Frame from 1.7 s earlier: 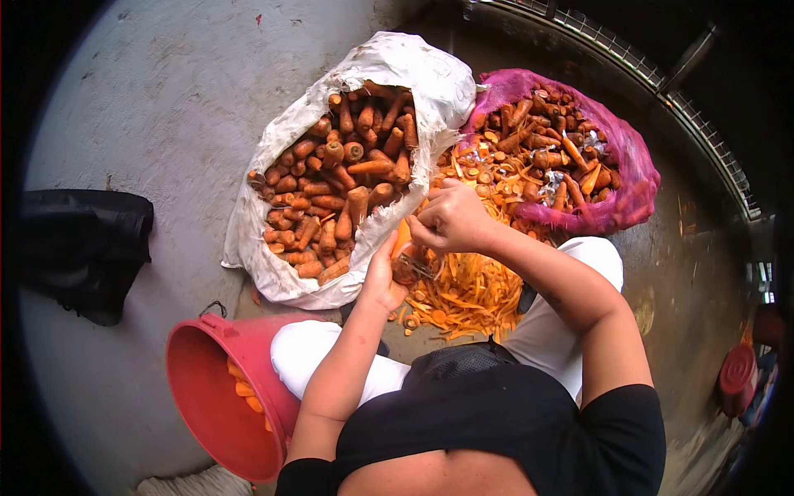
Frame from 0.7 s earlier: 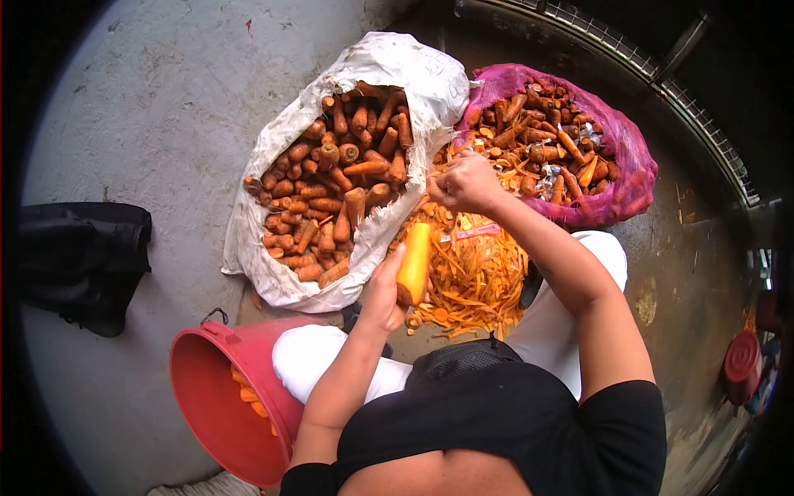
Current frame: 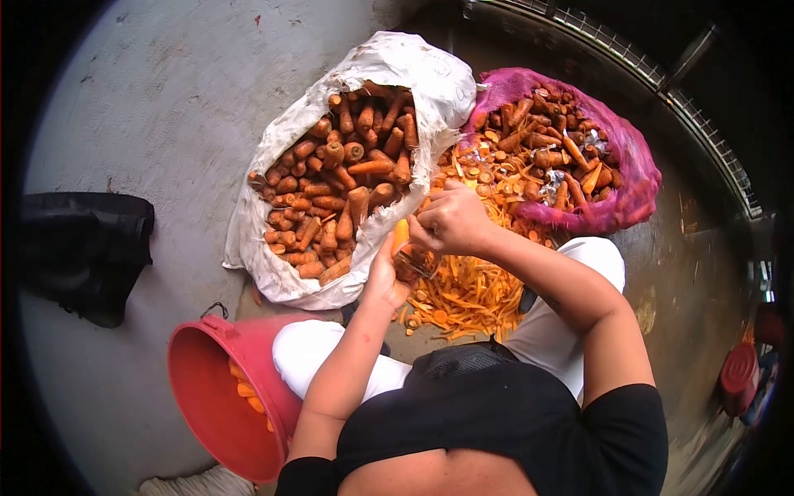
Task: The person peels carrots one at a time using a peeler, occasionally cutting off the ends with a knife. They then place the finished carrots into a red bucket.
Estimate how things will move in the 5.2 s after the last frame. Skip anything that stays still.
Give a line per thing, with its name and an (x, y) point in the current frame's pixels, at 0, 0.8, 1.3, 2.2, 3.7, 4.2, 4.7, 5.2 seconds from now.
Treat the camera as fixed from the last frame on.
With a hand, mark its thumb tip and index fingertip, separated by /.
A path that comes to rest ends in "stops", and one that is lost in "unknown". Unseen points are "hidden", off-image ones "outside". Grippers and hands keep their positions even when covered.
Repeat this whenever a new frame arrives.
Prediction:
metal Y-shaped peeler: (422, 257) (444, 198) (418, 261) (427, 197) (407, 262) (416, 248) (413, 226) (416, 252)
right hand: (413, 220)/(434, 232) (446, 171)/(460, 189) (408, 226)/(430, 236) (429, 167)/(444, 186) (398, 227)/(422, 235) (406, 214)/(427, 225) (406, 197)/(420, 210) (407, 212)/(431, 225)

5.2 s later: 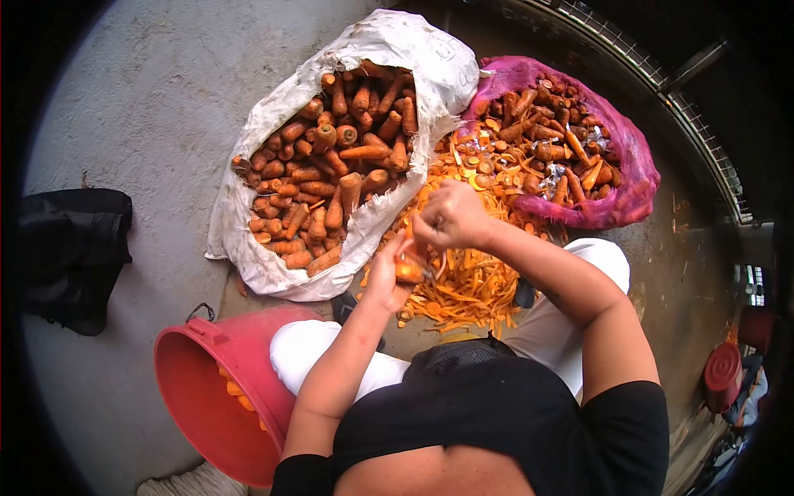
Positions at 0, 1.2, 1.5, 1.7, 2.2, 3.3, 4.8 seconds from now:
large orange carrot: (408, 260) (405, 244) (423, 261) (409, 245) (407, 250) (418, 255) (405, 243)
metal Y-shaped peeler: (427, 255) (425, 262) (468, 171) (451, 197) (430, 263) (447, 212) (427, 242)
left hand: (397, 231)/(416, 232) (397, 223)/(416, 220) (407, 238)/(435, 244) (395, 225)/(422, 229) (401, 224)/(420, 224) (406, 236)/(432, 238) (391, 225)/(414, 228)
right hand: (418, 211)/(444, 226) (415, 222)/(440, 233) (474, 141)/(487, 161) (443, 161)/(457, 183) (420, 221)/(443, 231) (438, 171)/(450, 190) (414, 202)/(432, 217)

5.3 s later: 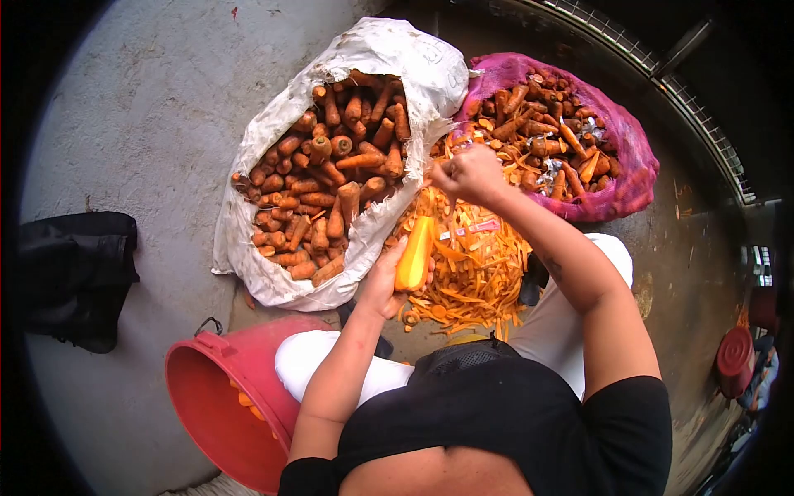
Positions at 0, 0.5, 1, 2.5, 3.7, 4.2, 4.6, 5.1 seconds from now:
large orange carrot: (416, 254) (405, 262) (421, 261) (412, 256) (395, 247) (394, 241) (392, 236) (428, 280)
metal Y-shaped peeler: (448, 207) (417, 271) (459, 182) (426, 259) (467, 209) stops
red-handled knife: (468, 231) (468, 231) (468, 231) (468, 231) (468, 231) (468, 231) (457, 224) (476, 330)
left hand: (401, 238)/(425, 243) (392, 237)/(411, 232) (406, 241)/(429, 244) (397, 230)/(420, 228) (384, 231)/(393, 235) (389, 234)/(387, 232) (400, 240)/(383, 227) (440, 287)/(424, 270)
right hand: (434, 167)/(453, 184) (404, 231)/(428, 240) (463, 153)/(478, 169) (412, 217)/(433, 225) (466, 216)/(473, 214) (481, 232)/(478, 223) (474, 233)/(472, 220) (452, 242)/(430, 254)

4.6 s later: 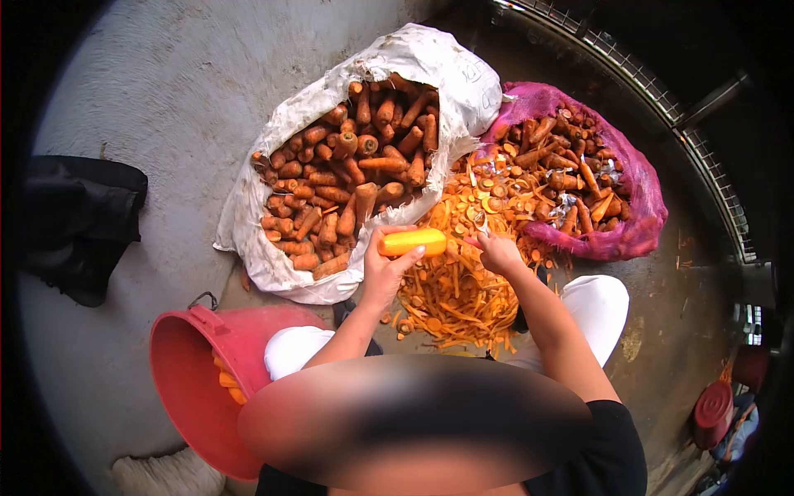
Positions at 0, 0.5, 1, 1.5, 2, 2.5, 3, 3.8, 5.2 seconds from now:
large orange carrot: (413, 243) (443, 291) (462, 302) (458, 301) (436, 302) (437, 299) (438, 302) (437, 303) (434, 329)
red-handled knife: (478, 242) (472, 283) (513, 291) (516, 338) (486, 346) (478, 344) (472, 339) (471, 338) (463, 336)
left hand: (421, 248)/(406, 233) (452, 300)/(441, 281) (470, 329)/(450, 289) (454, 313)/(443, 297) (446, 318)/(437, 291) (446, 313)/(438, 294) (446, 317)/(434, 295) (443, 318)/(432, 301) (431, 357)/(436, 340)
right hand: (484, 253)/(484, 240) (470, 258)/(445, 267) (484, 292)/(475, 277) (507, 319)/(490, 305) (486, 332)/(475, 315) (478, 338)/(475, 330) (477, 333)/(468, 320) (475, 333)/(460, 310) (468, 331)/(467, 319)

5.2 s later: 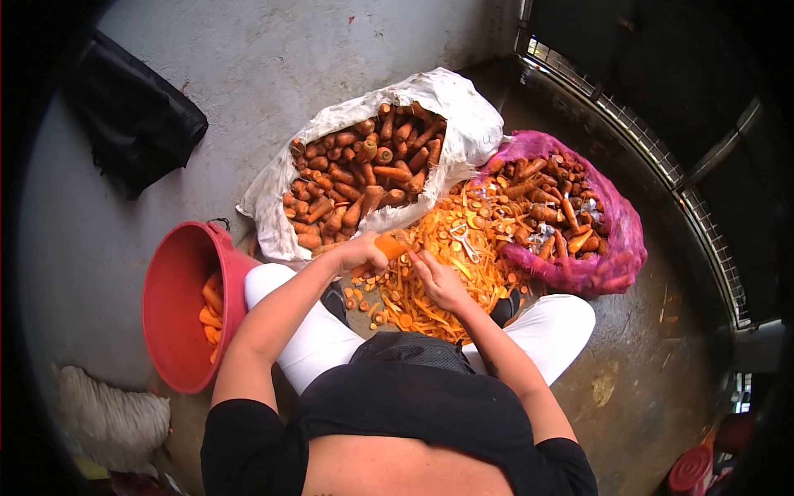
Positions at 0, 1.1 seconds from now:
left hand: (381, 270)/(389, 261) (398, 260)/(387, 235)

